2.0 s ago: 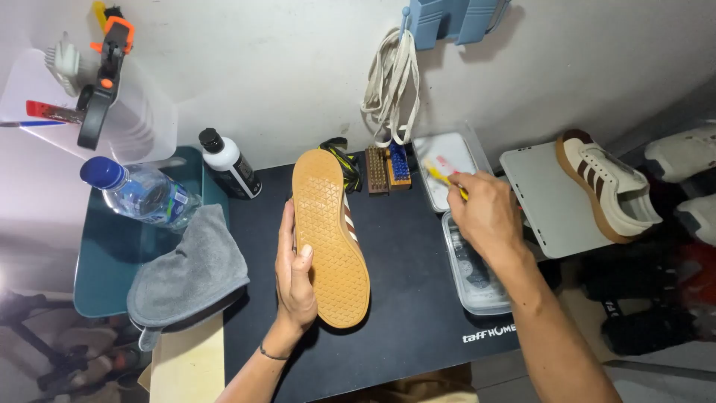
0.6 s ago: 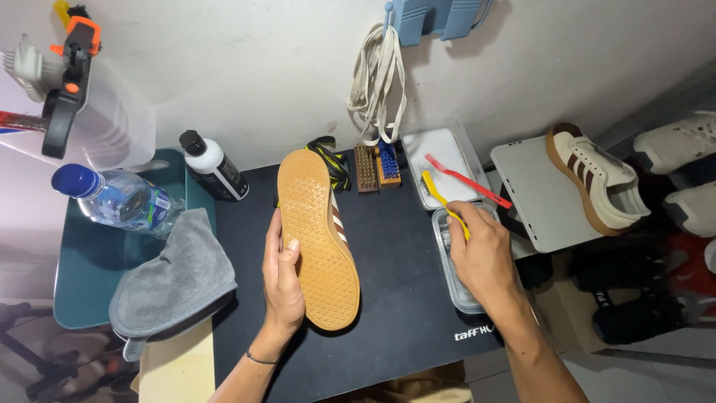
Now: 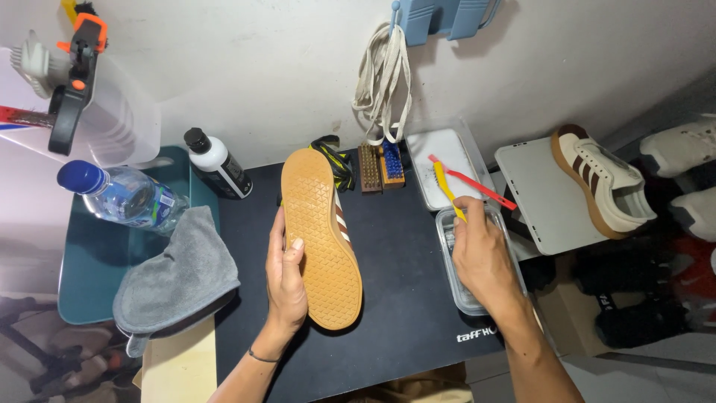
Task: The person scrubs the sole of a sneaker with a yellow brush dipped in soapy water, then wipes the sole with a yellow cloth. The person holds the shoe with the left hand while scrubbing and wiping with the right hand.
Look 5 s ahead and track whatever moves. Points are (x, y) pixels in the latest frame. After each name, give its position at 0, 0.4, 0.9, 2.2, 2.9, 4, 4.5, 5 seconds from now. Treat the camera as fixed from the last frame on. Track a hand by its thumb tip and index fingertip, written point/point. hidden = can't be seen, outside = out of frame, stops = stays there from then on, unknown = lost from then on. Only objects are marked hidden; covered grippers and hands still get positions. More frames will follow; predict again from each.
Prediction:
yellow brush: (455, 204) (474, 199) (484, 258) (468, 253) (472, 255) (478, 263) stops
left hand: (297, 241)/(281, 206) (296, 241)/(280, 207) (297, 240)/(284, 207) (292, 244)/(294, 200) (291, 245)/(296, 199) (284, 247)/(292, 204) (268, 246)/(283, 206) (285, 240)/(281, 207)
right hand: (462, 221)/(458, 204) (482, 222)/(478, 199) (493, 274)/(490, 259) (476, 270)/(473, 253) (478, 267)/(477, 252) (483, 282)/(481, 261) (486, 277)/(485, 258) (488, 273)/(486, 262)

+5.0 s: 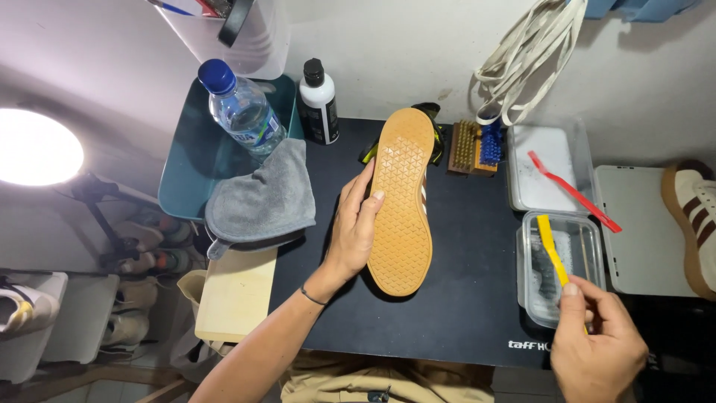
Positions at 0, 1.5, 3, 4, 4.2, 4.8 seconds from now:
yellow brush: (562, 273) (475, 237) (463, 232) (482, 221) (483, 225) (452, 250)
left hand: (377, 193)/(374, 161) (404, 177)/(378, 154) (396, 177)/(369, 125) stops
right hand: (574, 288)/(573, 276) (455, 228)/(481, 242) (420, 230)/(439, 240) (441, 214)/(460, 225) (432, 222)/(450, 232) (412, 241)/(427, 253)

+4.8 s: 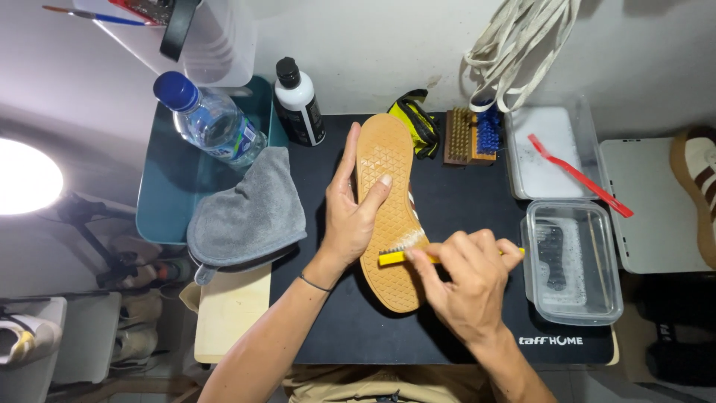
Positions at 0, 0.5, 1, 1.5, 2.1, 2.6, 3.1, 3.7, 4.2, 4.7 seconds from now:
yellow brush: (451, 254) (472, 245) (477, 242) (466, 256) (482, 258) (478, 264) (464, 274) (495, 262) (482, 245) (486, 236)
right hand: (408, 248)/(424, 258) (430, 230)/(445, 246) (441, 222)/(453, 242) (425, 237)/(440, 256) (443, 237)/(454, 256) (438, 244)/(451, 262) (421, 261)/(438, 281) (453, 241)/(464, 259) (435, 247)/(451, 251) (440, 244)/(457, 242)

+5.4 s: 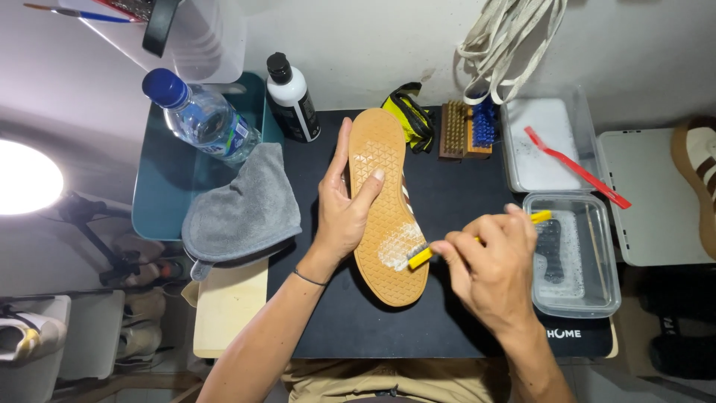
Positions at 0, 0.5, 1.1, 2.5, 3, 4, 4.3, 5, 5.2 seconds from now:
yellow brush: (480, 237) (486, 243) (477, 253) (474, 254) (489, 252) (480, 248) (465, 257) (465, 262) (477, 258)
right hand: (436, 242)/(447, 246) (439, 241)/(452, 247) (427, 256)/(444, 260) (429, 257)/(441, 261) (442, 244)/(450, 252) (430, 252)/(439, 252) (420, 267)/(427, 266) (420, 269)/(425, 269) (430, 258)/(436, 261)

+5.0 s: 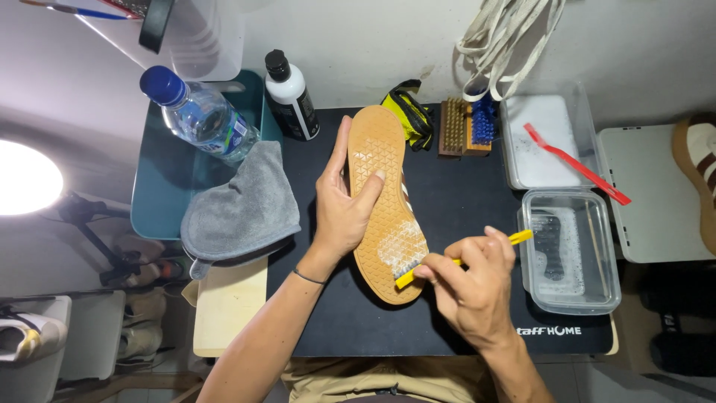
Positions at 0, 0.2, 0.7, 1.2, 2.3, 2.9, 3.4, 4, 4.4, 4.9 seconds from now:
yellow brush: (464, 257) (476, 253) (465, 253) (461, 254) (492, 227) (463, 233) (464, 221) (464, 217) (475, 208) (475, 207)
right hand: (419, 265)/(424, 264) (428, 254)/(435, 256) (421, 258)/(424, 258) (419, 259)/(422, 259) (440, 228)/(451, 230) (410, 243)/(426, 240) (410, 232)/(425, 229) (408, 223)/(426, 223) (419, 209)/(437, 211) (421, 206)/(437, 208)

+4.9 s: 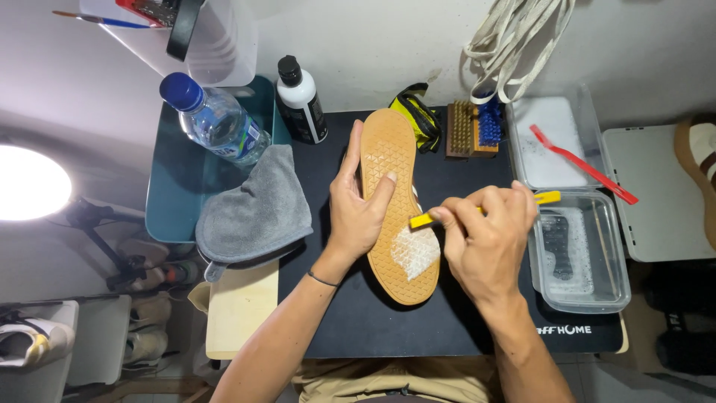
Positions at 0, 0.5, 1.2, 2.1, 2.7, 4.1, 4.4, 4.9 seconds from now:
yellow brush: (484, 208) (487, 207) (475, 205) (467, 217) (486, 207) (473, 224) (494, 215) (498, 225)
left hand: (389, 178)/(355, 121) (390, 177)/(356, 121) (390, 178)/(356, 120) (419, 162)/(402, 127) (424, 159)/(428, 129) stops
right hand: (431, 208)/(447, 209) (434, 203)/(449, 207) (424, 206)/(438, 208) (419, 223)/(432, 223) (434, 211)/(449, 211) (421, 236)/(436, 231) (440, 219)/(454, 219) (446, 226)/(459, 228)

